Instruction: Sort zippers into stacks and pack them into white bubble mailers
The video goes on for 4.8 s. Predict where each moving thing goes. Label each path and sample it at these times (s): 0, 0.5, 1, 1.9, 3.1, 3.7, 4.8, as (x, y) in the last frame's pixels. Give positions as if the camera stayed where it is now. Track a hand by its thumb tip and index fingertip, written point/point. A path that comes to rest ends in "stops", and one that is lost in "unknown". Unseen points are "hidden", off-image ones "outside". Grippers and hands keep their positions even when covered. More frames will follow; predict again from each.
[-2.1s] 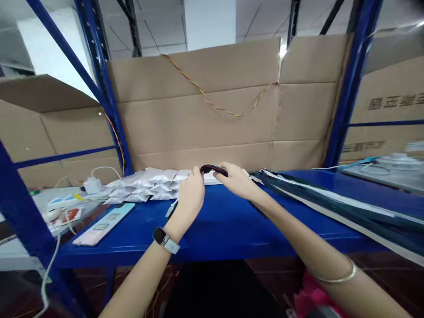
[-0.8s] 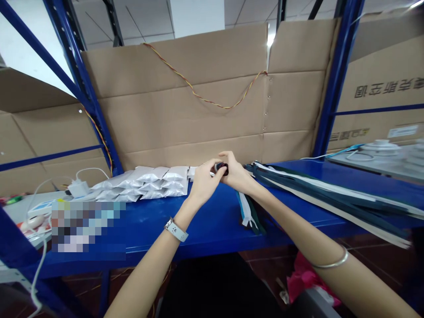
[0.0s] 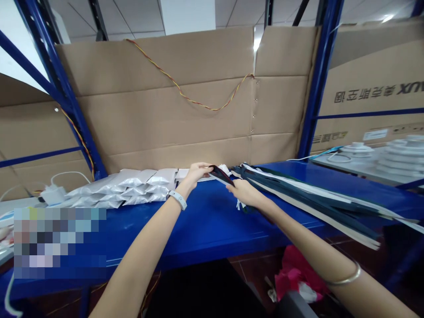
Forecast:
bundle of maroon, green and white zippers: (231, 181) (255, 173) (263, 183) (198, 224) (198, 219) hidden (166, 200)
white bubble mailer: hidden (203, 172) (198, 174) (150, 230) (153, 232) (151, 226) (177, 280)
left hand: (213, 168)/(215, 166) (221, 167)/(219, 166) (228, 179)/(225, 180) (181, 220)/(185, 215) (175, 221)/(179, 217) (164, 209)/(168, 210) (163, 215)/(167, 196)
right hand: (228, 187)/(232, 193) (252, 177)/(255, 183) (265, 190)/(274, 195) (193, 230)/(199, 235) (194, 228)/(186, 217) (208, 198)/(209, 188) (175, 217)/(182, 183)

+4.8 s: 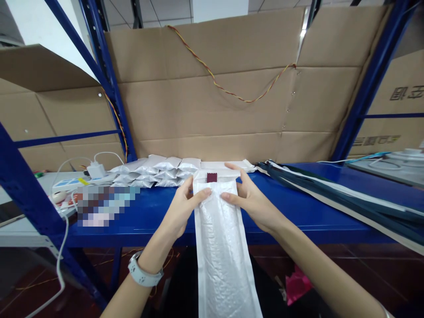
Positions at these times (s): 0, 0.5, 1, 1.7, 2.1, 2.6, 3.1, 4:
white bubble mailer: (222, 247) (220, 226) (216, 229) (223, 237) (225, 246) (228, 259) (224, 229) (223, 256)
left hand: (212, 190)/(210, 175) (222, 196)/(220, 181) (223, 197)/(215, 176) (233, 205)/(225, 186) (239, 212)/(233, 197) (240, 208)/(237, 200) (225, 199)/(220, 184) (208, 210)/(214, 212)
right hand: (224, 192)/(226, 165) (226, 198)/(214, 176) (221, 196)/(207, 176) (229, 207)/(217, 182) (238, 209)/(221, 198) (237, 204)/(231, 195) (233, 192)/(238, 168) (218, 207)/(225, 201)

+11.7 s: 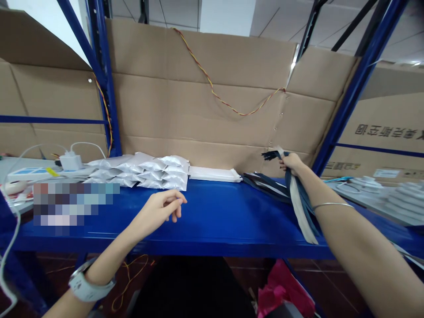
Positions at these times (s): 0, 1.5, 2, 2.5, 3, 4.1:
bunch of mostly teal zippers: hidden (324, 163) (237, 230) (164, 243) (194, 253) (205, 266)
brown and pale blue zippers: hidden (314, 172) (228, 246) (142, 180) (181, 200) (183, 202)
left hand: (183, 201)/(186, 205) (197, 201)/(202, 209) (199, 180)/(202, 183) (179, 182)/(184, 182) (210, 209)/(217, 225) (210, 208)/(217, 211)

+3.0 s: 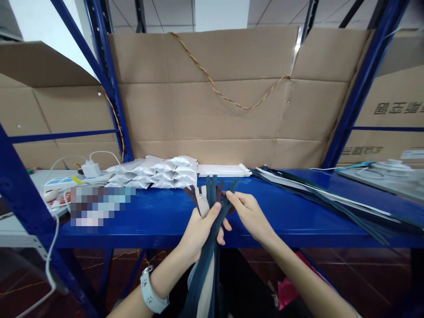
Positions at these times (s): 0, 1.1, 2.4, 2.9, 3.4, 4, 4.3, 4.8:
bunch of mostly teal zippers: (209, 243) (220, 254) (227, 259) (239, 255) (238, 255) (244, 256) (246, 248) (254, 239)
brown and pale blue zippers: (193, 196) (195, 198) (201, 199) (201, 198) (200, 197) (206, 198) (201, 198) (203, 207)
left hand: (221, 203)/(229, 217) (221, 202)/(228, 204) (228, 206)/(236, 222) (227, 208)/(232, 223) (224, 202)/(232, 210) (228, 207)/(235, 222) (223, 202)/(233, 209) (224, 204)/(228, 220)
right hand: (227, 191)/(224, 204) (240, 182)/(237, 182) (230, 188)/(234, 194) (232, 187)/(234, 195) (227, 192)/(233, 200) (223, 198)/(227, 200) (236, 186)/(237, 190) (243, 185)/(245, 187)

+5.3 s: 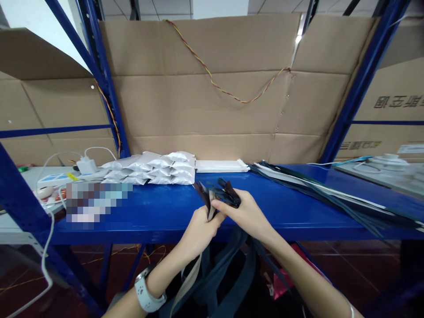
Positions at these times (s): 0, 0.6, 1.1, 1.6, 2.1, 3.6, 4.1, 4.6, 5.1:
bunch of mostly teal zippers: (238, 252) (238, 248) (238, 248) (221, 206) (207, 174) (198, 186) stops
brown and pale blue zippers: (203, 201) (209, 212) (208, 221) (143, 213) (124, 210) (205, 192) stops
left hand: (228, 210)/(219, 222) (222, 202)/(227, 216) (223, 201)/(230, 214) (145, 164)/(156, 172) (110, 159)/(123, 168) (188, 211)/(194, 199) (160, 196)/(164, 188) (158, 190)/(161, 191) (202, 205)/(203, 198)
right hand: (214, 203)/(216, 202) (224, 187)/(228, 197) (222, 190)/(227, 196) unknown

